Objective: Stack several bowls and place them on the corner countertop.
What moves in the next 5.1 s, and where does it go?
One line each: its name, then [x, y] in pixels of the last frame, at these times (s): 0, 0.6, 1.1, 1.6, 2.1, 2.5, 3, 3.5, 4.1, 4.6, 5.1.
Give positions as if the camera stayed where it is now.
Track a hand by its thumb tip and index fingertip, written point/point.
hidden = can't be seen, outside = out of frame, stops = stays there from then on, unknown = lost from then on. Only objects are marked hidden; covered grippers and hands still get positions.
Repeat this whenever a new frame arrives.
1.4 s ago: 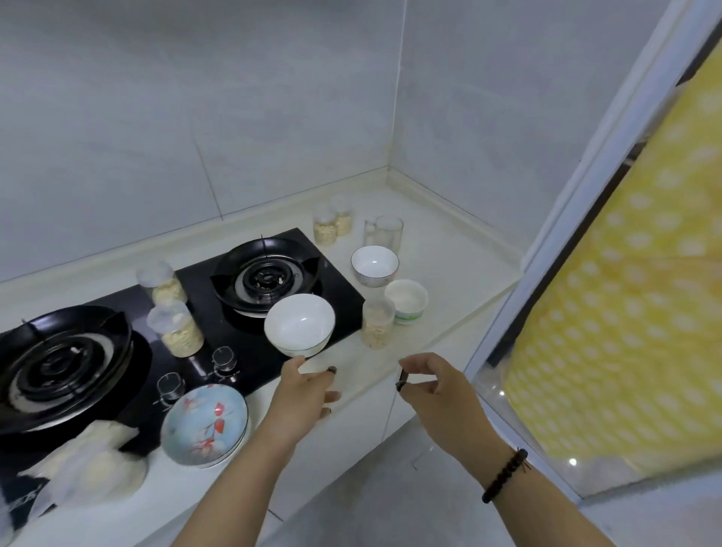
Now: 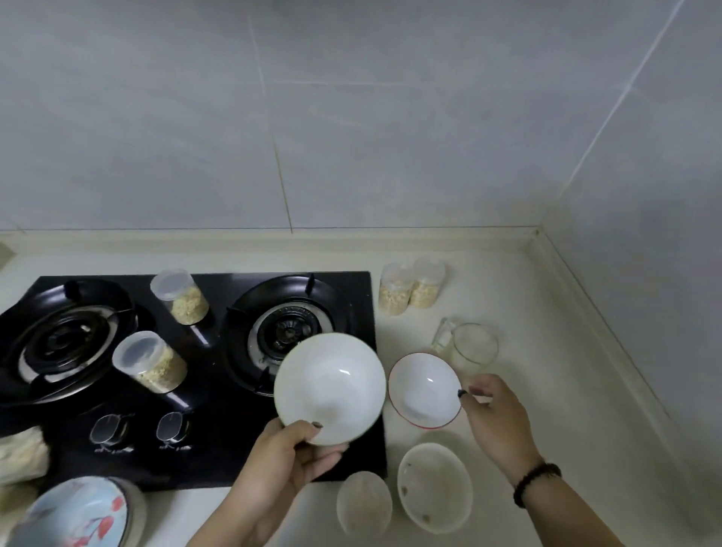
white bowl with green rim: [329, 388] [312, 396] [309, 425] [312, 449] [280, 444] [269, 473] outside outside outside outside outside
white bowl with red rim: [425, 390] [426, 394] [399, 342] [302, 391] [279, 422] [265, 460] outside outside outside outside outside
blue floral bowl nested in white bowl: [77, 517] [77, 517] [77, 517] [77, 517] [77, 517] [77, 517] [79, 525] [82, 533] [114, 521] outside outside
left hand: [316, 433]/[327, 421] [285, 417]/[306, 403] [263, 441]/[266, 418] [236, 415]/[262, 385] [198, 439]/[233, 411] [181, 499]/[222, 455] outside outside outside outside outside
right hand: [462, 392]/[467, 383] [456, 411]/[447, 397] [437, 330]/[426, 347] [343, 347]/[359, 374] [315, 366]/[291, 351] [295, 394]/[273, 358] [195, 433]/[190, 437] [111, 509]/[113, 500] [143, 519]/[145, 509] [30, 546]/outside outside/[60, 536]

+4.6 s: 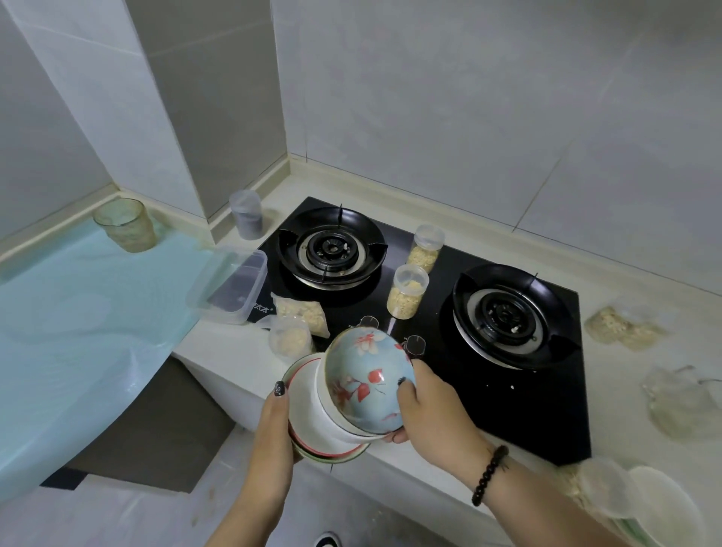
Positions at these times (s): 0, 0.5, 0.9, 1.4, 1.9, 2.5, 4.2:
white bowl with green rim: [322, 442] [354, 454] [367, 445] [381, 452] outside outside hidden
white bowl with red rim: [316, 417] [356, 444] [369, 435] [385, 446] outside outside hidden
blue floral bowl nested in white bowl: [365, 381] [366, 394] [371, 383] [382, 395] outside outside hidden
left hand: [298, 381]/[324, 380] [321, 374]/[349, 388] [323, 371]/[356, 371] [330, 398]/[359, 383] outside/[208, 543] unknown
right hand: [402, 375]/[391, 374] [407, 379]/[404, 379] [413, 360]/[410, 353] [427, 369]/[396, 382] [254, 484]/[238, 505] outside unknown

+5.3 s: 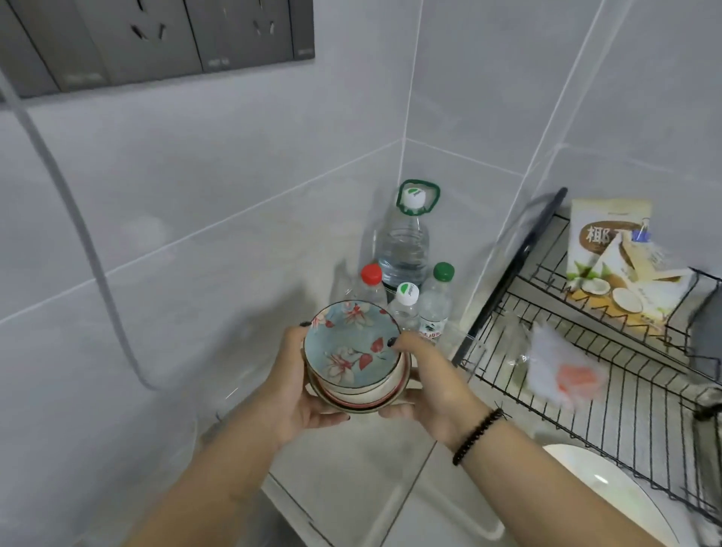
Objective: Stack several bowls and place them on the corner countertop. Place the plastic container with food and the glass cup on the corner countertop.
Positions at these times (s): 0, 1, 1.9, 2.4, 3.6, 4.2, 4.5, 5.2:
white bowl with green rim: [358, 406] [352, 415] [324, 391] [324, 391] hidden hidden hidden hidden
white bowl with red rim: [358, 398] [351, 405] [328, 384] [328, 384] hidden hidden hidden hidden
blue floral bowl nested in white bowl: [353, 346] [347, 358] [337, 362] [337, 362] hidden hidden hidden hidden
left hand: [317, 330]/[349, 358] [327, 345]/[347, 369] [427, 398]/[421, 370] outside unknown
right hand: [388, 347]/[377, 348] [365, 364]/[362, 368] [473, 406]/[480, 375] outside unknown

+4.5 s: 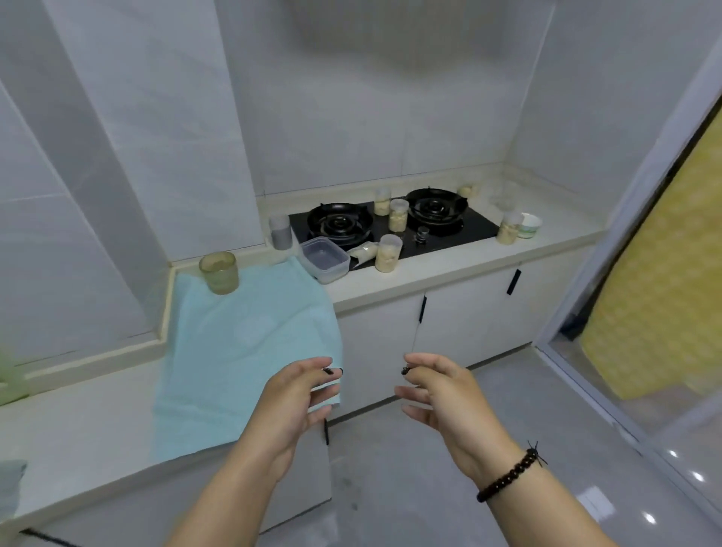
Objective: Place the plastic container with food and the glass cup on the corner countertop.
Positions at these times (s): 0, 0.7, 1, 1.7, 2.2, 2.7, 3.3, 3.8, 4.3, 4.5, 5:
clear rectangular plastic container: [324, 258] [324, 258] [324, 258] [324, 257] [331, 245] [366, 214] [414, 211] [400, 214] [379, 211] [380, 211] [410, 200]
small plastic bag of oats: [362, 253] [362, 253] [362, 253] [362, 253] [362, 253] [362, 253] [372, 252] [359, 259] [375, 202] [377, 207] [405, 201]
left hand: [329, 374]/[336, 362] [404, 252]/[404, 248] [372, 243]/[371, 240] [323, 259]/[306, 268] [320, 254]/[322, 255] [360, 215]/[356, 223] [379, 237]/[370, 230] [366, 247]/[359, 246] [372, 186]/[372, 193] [374, 189]/[369, 187] [400, 185]/[391, 186]
right hand: [410, 373]/[403, 358] [442, 245]/[438, 241] [417, 229]/[413, 226] [378, 251]/[379, 235] [389, 253]/[379, 242] [394, 225]/[388, 214] [423, 207]/[420, 205] [410, 208]/[407, 206] [389, 200]/[388, 199] [389, 200]/[388, 198] [423, 193]/[419, 190]

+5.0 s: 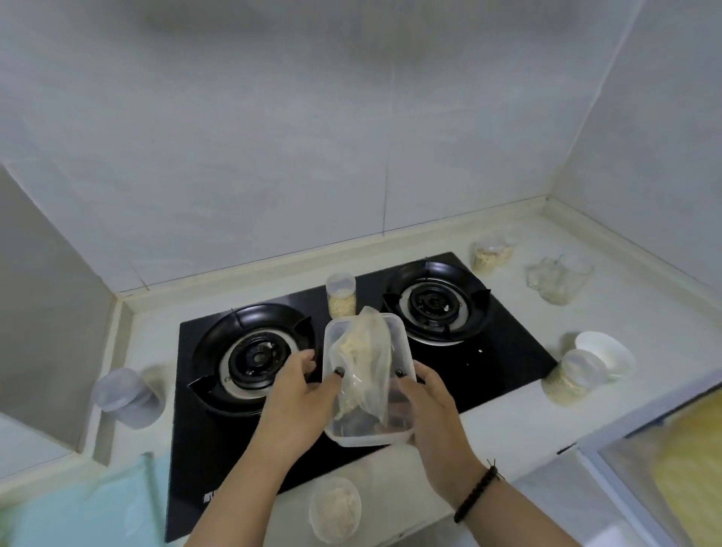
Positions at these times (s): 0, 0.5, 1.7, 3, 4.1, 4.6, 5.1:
clear rectangular plastic container: [368, 381] [500, 388] [563, 277] [568, 375] hidden hidden hidden
small plastic bag of oats: [363, 364] [475, 371] [515, 290] [471, 399] hidden hidden hidden
clear glass mug: [561, 279] [561, 279] [561, 279] [542, 291] hidden hidden hidden
left hand: [339, 366]/[326, 350] [468, 371]/[474, 384] [537, 274]/[532, 294] [543, 402]/[530, 405] unknown
right hand: [395, 380]/[388, 365] [524, 403]/[516, 387] [599, 268]/[611, 255] [572, 312]/[546, 259] unknown

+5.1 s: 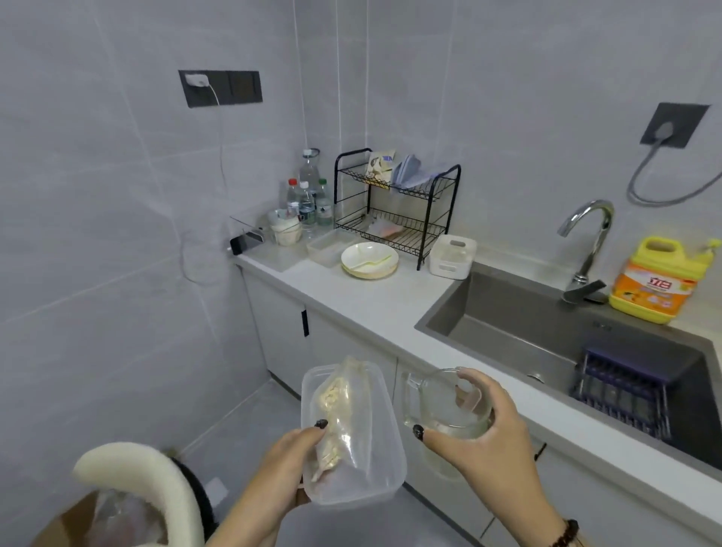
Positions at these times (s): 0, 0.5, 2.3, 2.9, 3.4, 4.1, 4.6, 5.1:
clear rectangular plastic container: [353, 433] [296, 288] [323, 212] [329, 216] [328, 224] [329, 232] stops
small plastic bag of oats: [340, 418] [289, 278] [321, 208] [329, 211] [330, 220] [331, 228] stops
clear glass mug: [450, 415] [354, 271] [331, 260] stops
left hand: [327, 427]/[335, 438] [281, 289]/[285, 294] [313, 205]/[312, 213] [320, 208]/[319, 214] [312, 220]/[312, 221] [319, 226]/[320, 230] [314, 247]/[328, 244] [320, 254]/[321, 254]
right hand: [420, 434]/[451, 374] [340, 289]/[363, 259] [331, 271]/[333, 266] [344, 216]/[345, 220] [347, 233]/[347, 236] [349, 242]/[360, 232] [335, 235]/[333, 230] [327, 259]/[340, 241]

